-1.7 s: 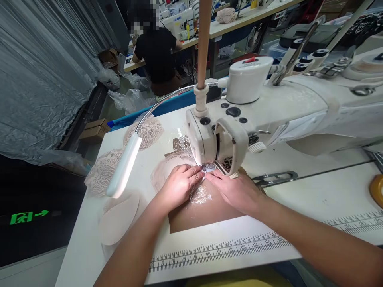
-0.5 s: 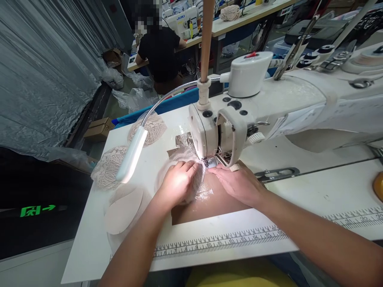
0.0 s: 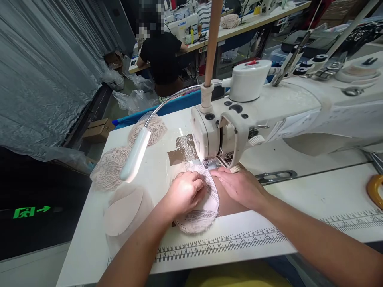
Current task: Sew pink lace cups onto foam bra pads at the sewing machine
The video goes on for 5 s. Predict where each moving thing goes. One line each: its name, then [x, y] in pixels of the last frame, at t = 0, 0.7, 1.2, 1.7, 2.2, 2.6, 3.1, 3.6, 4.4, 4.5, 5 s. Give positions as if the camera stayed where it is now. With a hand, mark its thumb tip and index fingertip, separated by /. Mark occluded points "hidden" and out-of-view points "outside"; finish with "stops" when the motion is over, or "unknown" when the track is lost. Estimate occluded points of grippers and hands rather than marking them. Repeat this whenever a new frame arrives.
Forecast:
pink lace cup with foam pad: [196, 201] [192, 193] [191, 185] [188, 180] [186, 176] [184, 174] stops
left hand: [206, 189]/[203, 190] [197, 186]/[208, 173] [197, 181]/[207, 172] [199, 181]/[208, 172] [201, 179]/[204, 168] [205, 188]/[208, 178] [203, 185]/[206, 182] [202, 184]/[208, 173] [204, 182]/[208, 175] [205, 182]/[209, 175] [204, 189]/[205, 174]

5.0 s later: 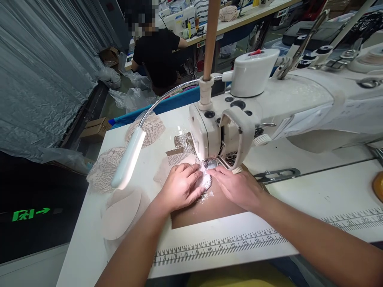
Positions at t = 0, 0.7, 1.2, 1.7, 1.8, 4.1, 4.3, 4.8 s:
pink lace cup with foam pad: [182, 173] [180, 172] [180, 172] [181, 170] [181, 170] [163, 165] stops
pink lace cup with foam pad: [122, 214] [122, 214] [122, 214] [122, 214] [122, 214] [207, 220] [211, 217] [207, 207]
left hand: [205, 189]/[205, 174] [205, 189]/[205, 182] [205, 186]/[208, 174] [206, 191]/[210, 181] [205, 189]/[210, 180] [196, 182]/[195, 186] [203, 192]/[204, 190] [208, 192]/[207, 175]
right hand: [221, 176]/[209, 172] [214, 182]/[212, 187] [219, 179]/[210, 178] [220, 180]/[209, 178] [220, 180]/[210, 179] [216, 193]/[218, 198] [217, 191]/[215, 195] [218, 183]/[212, 181]

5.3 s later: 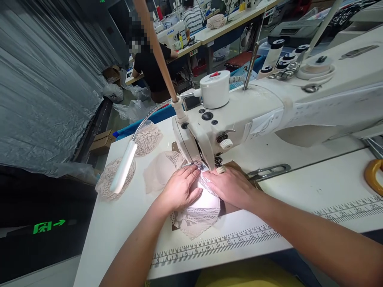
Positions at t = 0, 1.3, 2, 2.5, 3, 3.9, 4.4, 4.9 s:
pink lace cup with foam pad: [196, 200] [186, 192] [184, 192] [185, 191] [184, 187] [181, 179] [181, 175] [181, 175]
left hand: [202, 189]/[201, 171] [196, 187]/[199, 176] [194, 188]/[205, 179] [197, 186]/[206, 176] [194, 184]/[204, 175] [197, 190]/[197, 174] [193, 185]/[201, 182] [194, 186]/[197, 186]
right hand: [213, 179]/[210, 181] [213, 177]/[203, 176] [212, 178]/[207, 180] [214, 175]/[206, 176] [214, 175]/[208, 179] [211, 176]/[203, 177] stops

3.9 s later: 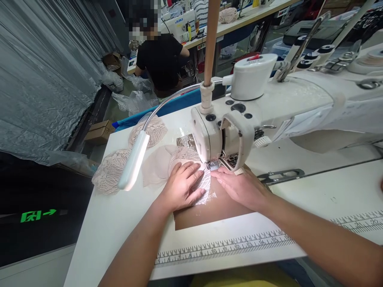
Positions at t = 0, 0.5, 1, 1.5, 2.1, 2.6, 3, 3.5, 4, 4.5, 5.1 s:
left hand: [205, 190]/[205, 173] [200, 184]/[208, 181] [201, 185]/[204, 185] [203, 183]/[203, 184] [204, 189]/[212, 178] [206, 188]/[211, 175] [204, 189]/[209, 178] [204, 193]/[212, 187] [205, 194]/[213, 190] [205, 195]/[213, 187] [203, 185]/[210, 175]
right hand: [221, 176]/[211, 177] [223, 179]/[213, 179] [224, 179]/[212, 179] [223, 180]/[216, 182] [227, 182]/[211, 180] [225, 178]/[212, 176] [225, 181]/[212, 179] [227, 188]/[212, 188] [226, 188]/[214, 189] stops

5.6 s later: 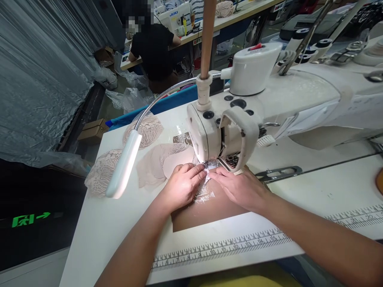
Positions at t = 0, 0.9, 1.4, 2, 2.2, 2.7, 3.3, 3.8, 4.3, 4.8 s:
pink lace cup with foam pad: [184, 168] [181, 164] [180, 164] [194, 187] [194, 186] [192, 185] [190, 180] [187, 177] [180, 171] [174, 170]
left hand: [198, 182]/[207, 173] [198, 178]/[207, 171] [199, 177]/[200, 166] [206, 186]/[209, 177] [209, 186]/[211, 175] [207, 186]/[207, 173] [204, 185]/[207, 174] [199, 185]/[206, 175] [194, 177]/[200, 166] [198, 176]/[194, 162]
right hand: [223, 178]/[210, 176] [222, 176]/[209, 174] [220, 173]/[211, 175] [223, 176]/[212, 175] [222, 179]/[212, 178] [224, 187]/[215, 188] [224, 188]/[218, 191] [223, 186]/[215, 187] [218, 178]/[208, 175] [220, 181]/[206, 175]

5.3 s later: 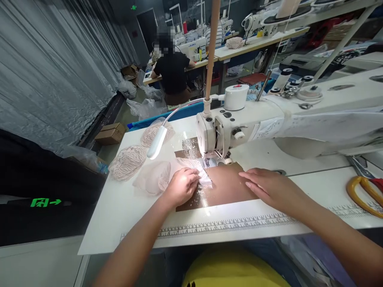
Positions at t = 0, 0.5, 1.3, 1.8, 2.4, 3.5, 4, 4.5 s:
pink lace cup with foam pad: [191, 175] [201, 183] [199, 180] [197, 177] [193, 170] [187, 163] [186, 162] [182, 170]
left hand: [198, 180]/[203, 179] [208, 190]/[213, 187] [206, 179]/[209, 167] [202, 181]/[210, 171] [201, 177]/[210, 173] [198, 170]/[206, 169] [195, 168]/[202, 161] [202, 181]/[194, 167]
right hand: [249, 182]/[241, 178] [219, 179]/[212, 179] [218, 173]/[209, 171] [217, 174]/[211, 174] [219, 176]/[212, 176] [218, 173]/[210, 173] [219, 173]/[210, 171] [235, 173]/[225, 168]

